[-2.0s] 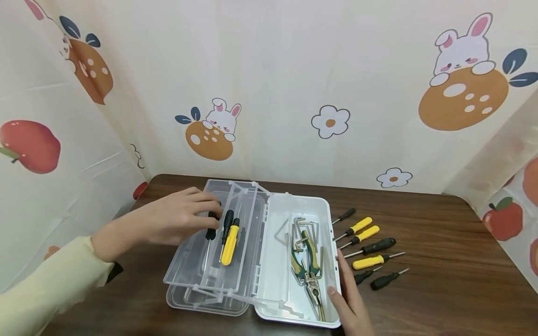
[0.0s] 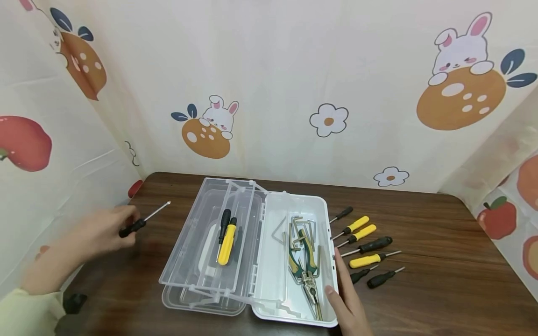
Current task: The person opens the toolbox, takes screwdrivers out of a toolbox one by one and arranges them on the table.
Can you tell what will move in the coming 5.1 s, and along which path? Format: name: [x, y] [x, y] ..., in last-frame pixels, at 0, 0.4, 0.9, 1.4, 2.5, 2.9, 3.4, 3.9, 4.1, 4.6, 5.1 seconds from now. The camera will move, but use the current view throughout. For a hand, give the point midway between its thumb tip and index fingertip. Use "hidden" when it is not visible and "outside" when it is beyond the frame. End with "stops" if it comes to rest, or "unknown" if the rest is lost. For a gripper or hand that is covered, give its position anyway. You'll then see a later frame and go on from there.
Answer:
large black screwdriver: [139, 224] [145, 239] [144, 243] [155, 238] stops
yellow-handled screwdriver: [229, 239] [229, 239] [229, 239] [229, 239] [227, 243] [228, 242] [228, 249] [208, 217] [190, 207] [150, 224] [152, 253]
left hand: [131, 233] [138, 247] [141, 245] [151, 224] [223, 257] [220, 261] [222, 266] [212, 234] [195, 223] [158, 230] [161, 255]

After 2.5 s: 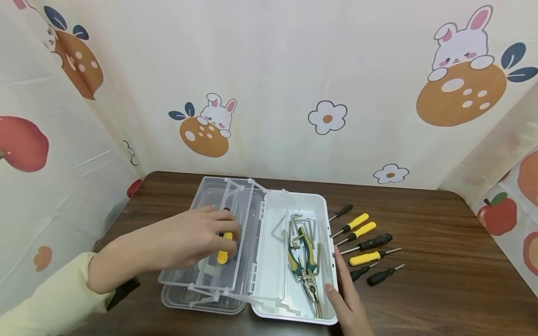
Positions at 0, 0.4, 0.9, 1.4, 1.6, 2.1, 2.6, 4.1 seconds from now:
yellow-handled screwdriver: [226, 243] [227, 241] [226, 248] [206, 217] [187, 207] [147, 225] [150, 254] [154, 257]
left hand: [222, 257] [219, 261] [221, 265] [210, 234] [193, 222] [156, 230] [160, 254] [167, 225]

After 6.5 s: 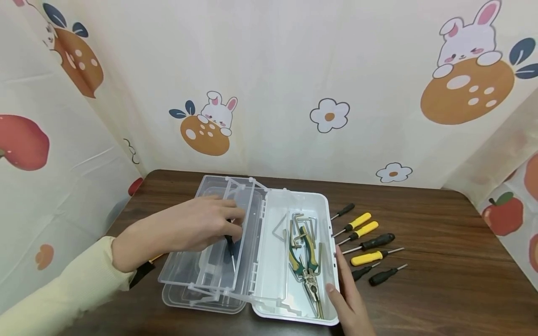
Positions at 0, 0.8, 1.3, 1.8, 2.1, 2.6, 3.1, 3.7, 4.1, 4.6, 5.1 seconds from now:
small black screwdriver: [230, 244] [215, 214] [174, 192] [173, 217] [176, 222] [177, 221] hidden hidden hidden hidden hidden
left hand: [227, 240] [205, 211] [172, 197] [167, 226] [172, 230] [173, 229] [187, 219] [190, 222] [184, 207] [181, 217] [183, 234]

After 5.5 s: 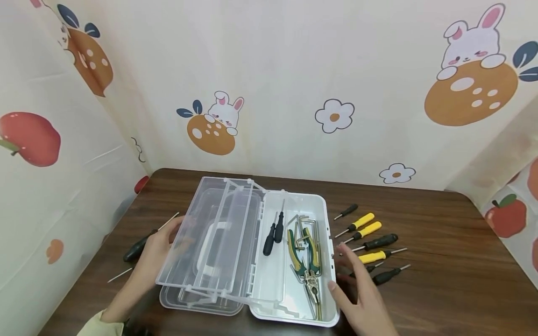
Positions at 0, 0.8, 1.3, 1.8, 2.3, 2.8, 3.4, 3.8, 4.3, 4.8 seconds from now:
slim black screwdriver: [270, 239] [266, 250] [263, 250] [294, 224] [323, 200] [388, 203] [396, 217] [395, 216] [399, 217] [402, 217]
slim black screwdriver: [279, 226] [279, 226] [279, 226] [279, 226] [279, 226] [279, 226] [279, 226] [279, 226] [279, 226] [266, 225]
right hand: [332, 261] [266, 255] [265, 251] [268, 245] [325, 206] [384, 208] [393, 220] [388, 216] [323, 208] [274, 226]

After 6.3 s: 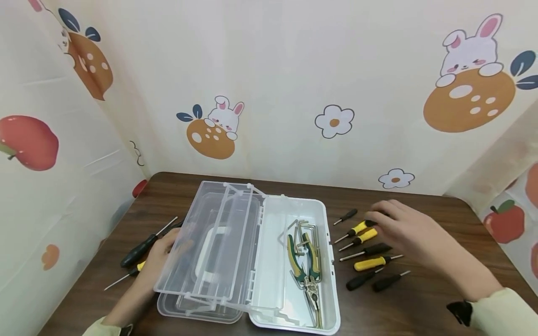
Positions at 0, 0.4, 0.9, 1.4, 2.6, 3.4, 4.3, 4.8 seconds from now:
slim black screwdriver: [372, 223] [425, 246] [427, 258] [441, 261] stops
white plastic toolbox with clear lid: [254, 258] [253, 257] [254, 255] [254, 256] [266, 254] [286, 256] stops
left hand: [193, 236] [191, 234] [192, 230] [190, 220] [225, 226] [265, 279] [278, 289] [289, 297]
right hand: [371, 225] [419, 249] [427, 260] [408, 245] [329, 272] [333, 271] [331, 272] [327, 276]

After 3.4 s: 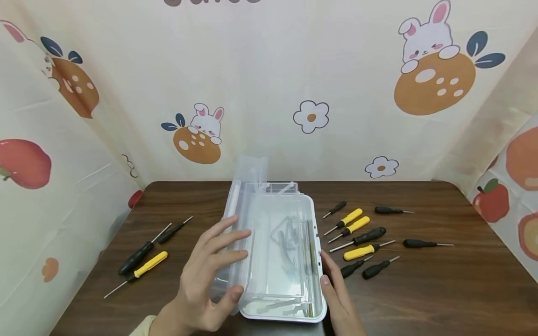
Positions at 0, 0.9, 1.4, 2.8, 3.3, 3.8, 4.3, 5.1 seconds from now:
left hand: [242, 270] [261, 281] [273, 288] [265, 294] stops
right hand: [321, 262] [319, 264] [316, 268] [309, 272] [302, 264] [311, 267] [317, 248] [303, 255]

